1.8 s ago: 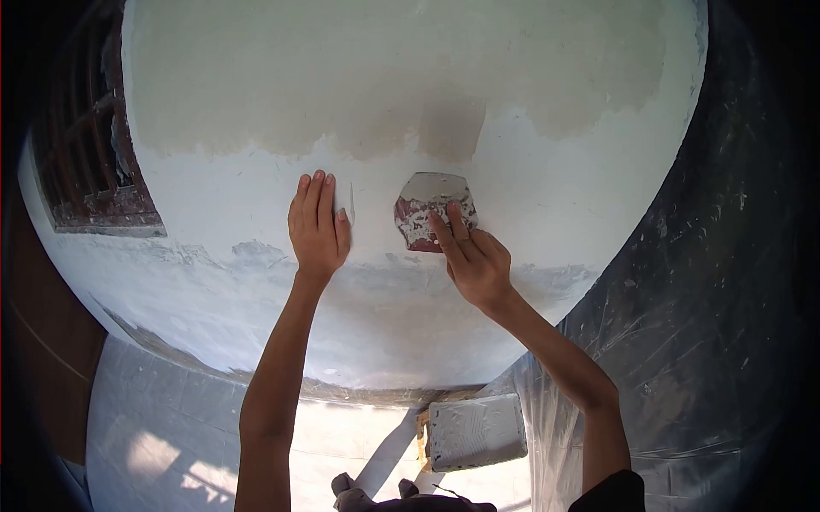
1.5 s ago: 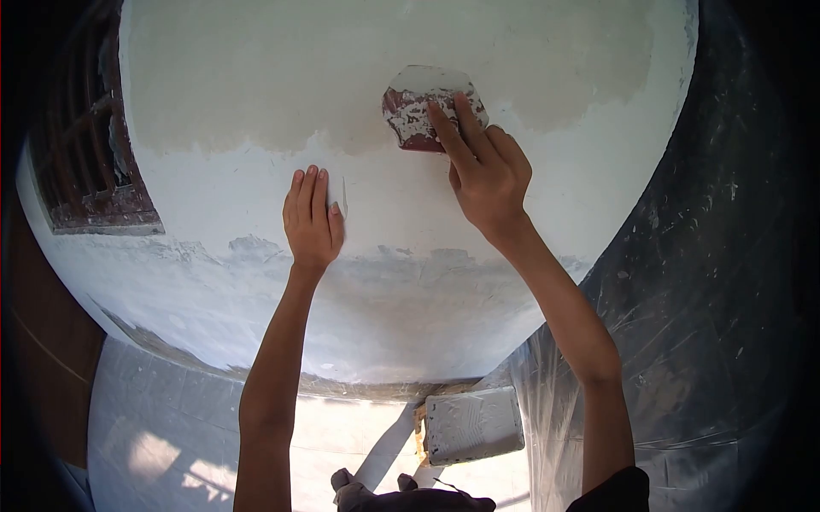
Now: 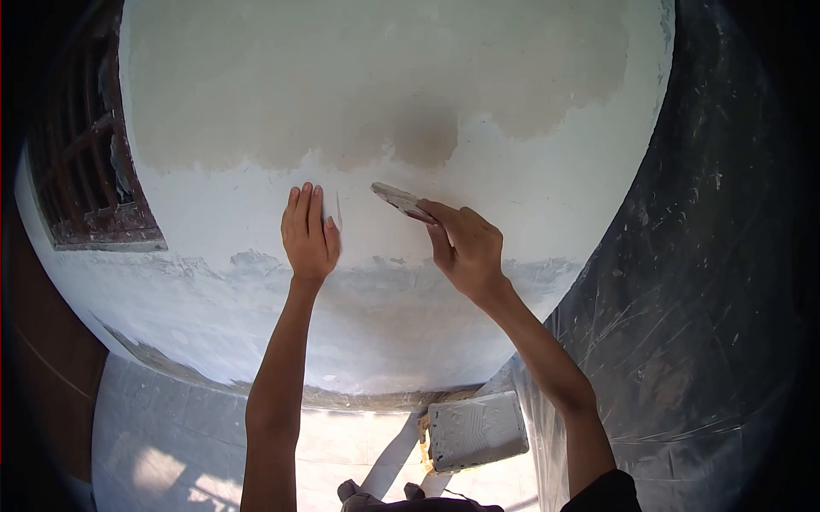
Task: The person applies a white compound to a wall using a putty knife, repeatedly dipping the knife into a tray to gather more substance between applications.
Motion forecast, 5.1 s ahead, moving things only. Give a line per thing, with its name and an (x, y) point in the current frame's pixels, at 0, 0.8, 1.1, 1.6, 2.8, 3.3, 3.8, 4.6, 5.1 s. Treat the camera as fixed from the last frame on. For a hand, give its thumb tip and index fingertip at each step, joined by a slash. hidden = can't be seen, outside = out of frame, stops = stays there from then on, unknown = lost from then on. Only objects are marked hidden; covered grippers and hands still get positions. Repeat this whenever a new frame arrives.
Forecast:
red plastic putty knife: (404, 202) (496, 128) (495, 127) (466, 126) (544, 116) (486, 103) (444, 102) (525, 137) (529, 118)
right hand: (430, 217)/(422, 200) (499, 138)/(505, 140) (506, 136)/(515, 139) (480, 137)/(492, 135) (548, 124)/(554, 130) (499, 111)/(507, 112) (458, 110)/(467, 111) (533, 150)/(530, 158) (530, 131)/(531, 139)

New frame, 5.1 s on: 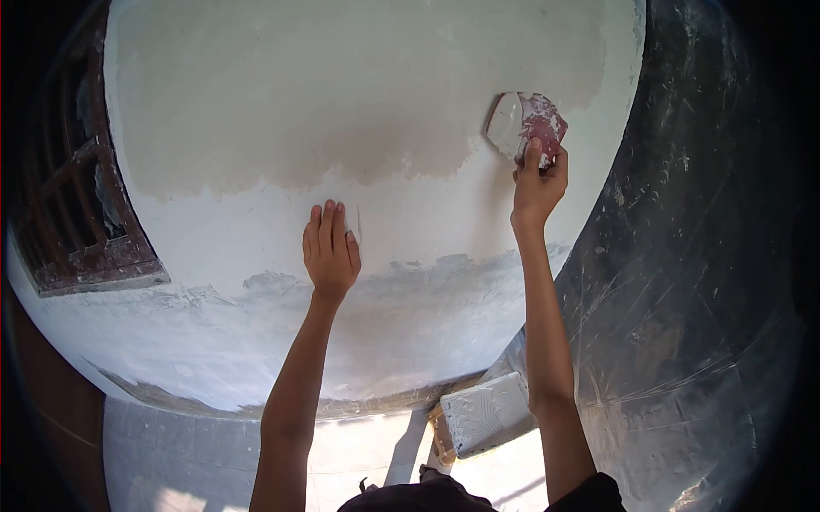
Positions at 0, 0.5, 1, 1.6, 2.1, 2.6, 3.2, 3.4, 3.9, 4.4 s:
red plastic putty knife: (527, 128) (522, 121) (524, 129) (502, 136) (527, 135) (546, 129) (503, 97) (375, 139) (544, 122) (490, 128)
left hand: (345, 233)/(339, 207) (339, 226)/(330, 198) (337, 223)/(329, 193) unknown
right hand: (529, 140)/(529, 145) (531, 132)/(532, 134) (530, 139)/(531, 142) (515, 149)/(510, 153) (537, 145)/(531, 154) (555, 140)/(548, 146) (510, 111)/(510, 114) (392, 149)/(399, 142) (550, 135)/(543, 140) (508, 138)/(509, 138)

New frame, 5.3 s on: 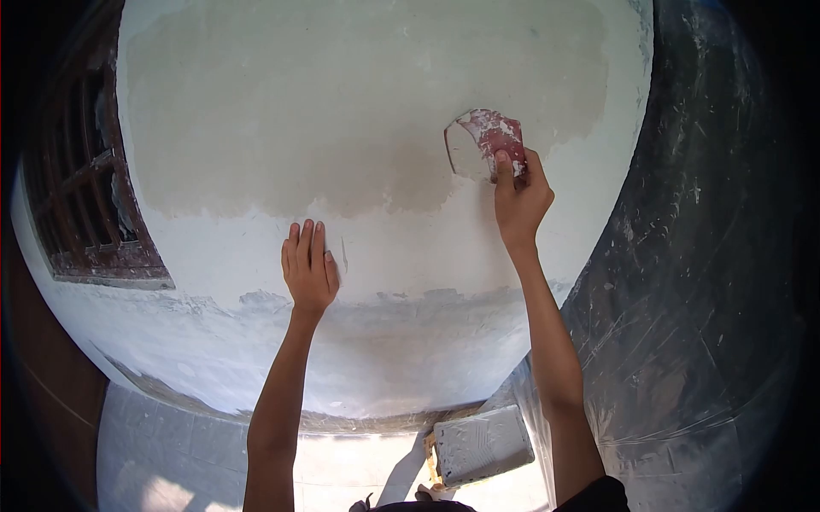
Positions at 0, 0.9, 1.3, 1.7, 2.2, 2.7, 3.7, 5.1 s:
red plastic putty knife: (484, 145) (410, 186) (487, 175) (523, 315) (530, 411) (510, 446) (499, 450) (479, 462)
left hand: (323, 253)/(318, 223) (328, 256)/(318, 223) (337, 261)/(323, 225) (398, 359)/(380, 333) (456, 439)/(445, 422) (470, 482)/(445, 462) stops
right hand: (502, 153)/(507, 153) (426, 193)/(432, 190) (494, 187)/(496, 188) (534, 321)/(534, 315) (537, 415)/(536, 414) (512, 446)/(514, 447) (499, 454)/(501, 451) (481, 458)/(479, 458)

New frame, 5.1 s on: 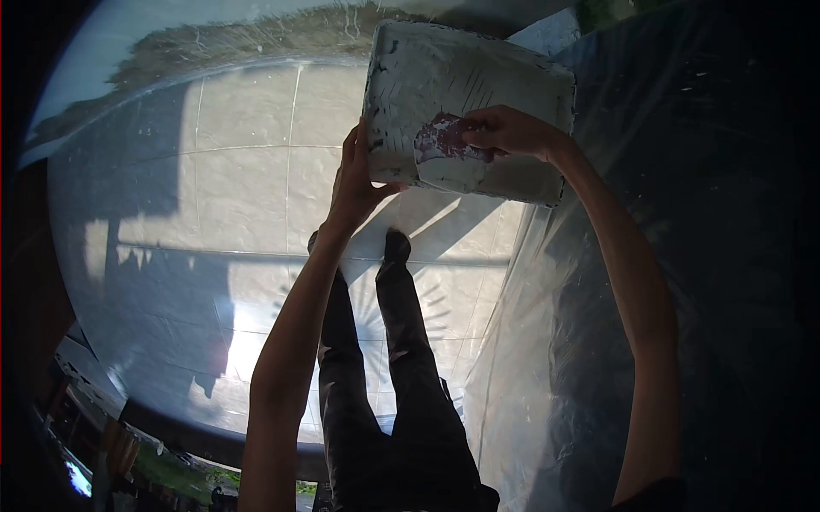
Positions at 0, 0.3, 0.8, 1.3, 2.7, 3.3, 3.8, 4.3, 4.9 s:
red plastic putty knife: (451, 147) (472, 89) hidden hidden hidden hidden hidden hidden hidden
left hand: (409, 188)/(363, 117) (366, 161)/(313, 100) unknown
right hand: (460, 140)/(456, 138) (502, 72)/(486, 78) unknown

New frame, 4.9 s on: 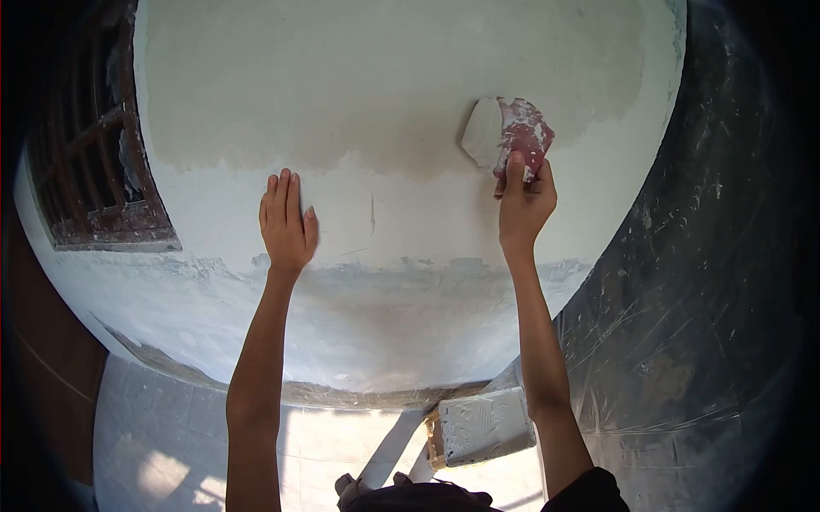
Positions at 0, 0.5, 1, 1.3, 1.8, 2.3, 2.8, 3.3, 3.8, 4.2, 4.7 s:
red plastic putty knife: (506, 136) (478, 118) (472, 132) (506, 142) (433, 142) (491, 131) (542, 126) (541, 131) (549, 136) (492, 124) (449, 140)
right hand: (514, 151)/(509, 163) (488, 132)/(487, 140) (485, 150)/(486, 151) (516, 154)/(519, 162) (446, 158)/(453, 164) (502, 146)/(500, 155) (551, 139)/(548, 152) (541, 144)/(540, 154) (556, 148)/(548, 156) (507, 136)/(510, 144) (467, 149)/(477, 151)

